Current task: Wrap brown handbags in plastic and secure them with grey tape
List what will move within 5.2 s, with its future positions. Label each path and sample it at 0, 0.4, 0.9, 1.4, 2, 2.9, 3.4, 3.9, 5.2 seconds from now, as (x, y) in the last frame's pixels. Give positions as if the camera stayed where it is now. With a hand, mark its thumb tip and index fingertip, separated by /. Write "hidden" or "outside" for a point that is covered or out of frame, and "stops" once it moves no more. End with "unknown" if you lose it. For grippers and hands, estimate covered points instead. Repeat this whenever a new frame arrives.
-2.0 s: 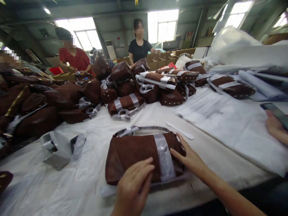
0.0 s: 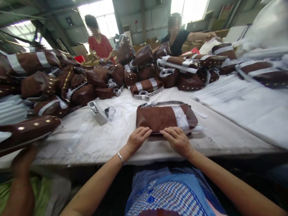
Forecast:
small thin metal hand tool: hidden hidden hidden hidden hidden (146, 90) (227, 117) hidden hidden
left hand: (146, 134)/(151, 130) (142, 132)/(153, 126) (143, 132)/(150, 124) (149, 133)/(154, 127) (150, 133)/(154, 128) (149, 131)/(154, 127) stops
right hand: (167, 137)/(160, 132) (166, 137)/(169, 138) (155, 136)/(154, 131) (158, 133)/(158, 133) (128, 107)/(129, 106) (145, 90)/(145, 91) (220, 115)/(219, 116) (161, 105)/(158, 99) (174, 152)/(162, 148)

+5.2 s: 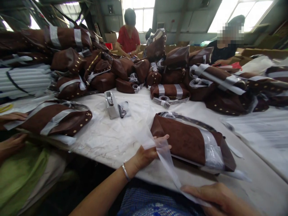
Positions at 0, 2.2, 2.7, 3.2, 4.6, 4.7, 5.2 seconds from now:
brown leather handbag: (191, 143) (191, 143) (191, 143) (191, 143) (190, 104) (190, 102) (189, 107)
translucent plastic strip: (167, 163) hidden hidden hidden (166, 188) (167, 183) (169, 162)

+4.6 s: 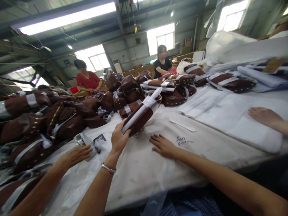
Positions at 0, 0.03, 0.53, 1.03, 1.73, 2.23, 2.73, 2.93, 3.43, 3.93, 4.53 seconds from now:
brown leather handbag: (142, 114) (141, 113) (141, 116) (152, 124) (161, 135) (170, 145) stops
translucent plastic strip: (155, 195) (155, 191) (151, 168) (155, 175) (161, 187) hidden hidden hidden hidden hidden (167, 182)
left hand: (129, 128)/(126, 118) (129, 128)/(125, 118) (130, 130)/(127, 121) (140, 141)/(143, 131) (150, 156)/(155, 151) (154, 165)/(158, 162) (155, 163)/(159, 162) (153, 163)/(158, 161) (154, 166)/(159, 162) stops
right hand: (152, 149)/(149, 140) (151, 148)/(149, 139) (149, 146)/(148, 138) (160, 155)/(155, 156) (168, 155)/(159, 155) (158, 130)/(159, 131) unknown

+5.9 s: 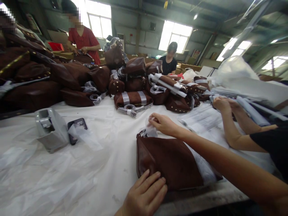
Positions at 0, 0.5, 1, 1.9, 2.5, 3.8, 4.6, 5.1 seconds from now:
brown leather handbag: (175, 163) (175, 163) (175, 163) (180, 158) (182, 158) (179, 161) stops
translucent plastic strip: (152, 127) (150, 126) (161, 161) (163, 154) (165, 155) (161, 158) (162, 159) (161, 162)
left hand: (162, 193)/(167, 188) (164, 197)/(169, 191) (157, 194)/(166, 190) (159, 181)/(172, 173) (159, 182)/(171, 174) (155, 183)/(164, 176) (160, 195)/(165, 182) unknown
right hand: (150, 121)/(150, 122) (143, 112)/(145, 114) (177, 185)/(168, 186) outside/(190, 207) outside outside unknown

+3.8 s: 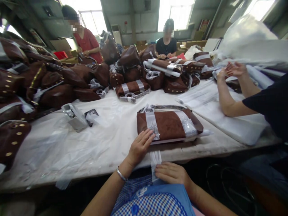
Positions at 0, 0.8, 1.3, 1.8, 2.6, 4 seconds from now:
left hand: (149, 142)/(155, 136) (153, 149)/(157, 141) unknown

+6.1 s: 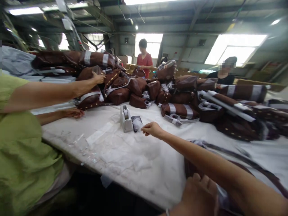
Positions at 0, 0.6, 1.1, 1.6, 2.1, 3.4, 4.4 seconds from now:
brown leather handbag: (230, 177) (230, 177) (230, 177) (230, 177) (230, 177) (245, 206) (234, 204)
translucent plastic strip: (221, 195) (212, 171) (214, 180) (215, 173) (216, 175) (204, 184) (197, 183)
small piece of clear tape: (141, 129) (222, 181) (213, 170) (217, 169) hidden hidden hidden
left hand: (214, 198)/(212, 189) (213, 193)/(214, 181) (212, 193)/(213, 183) (212, 188)/(215, 180) (212, 194)/(219, 189) (195, 153)/(183, 145) (229, 182)/(219, 164)
right hand: (139, 128)/(142, 131) (224, 183)/(224, 184) (211, 172)/(216, 167) (230, 164)/(223, 155) outside/(277, 204) outside (285, 206)/(266, 196)

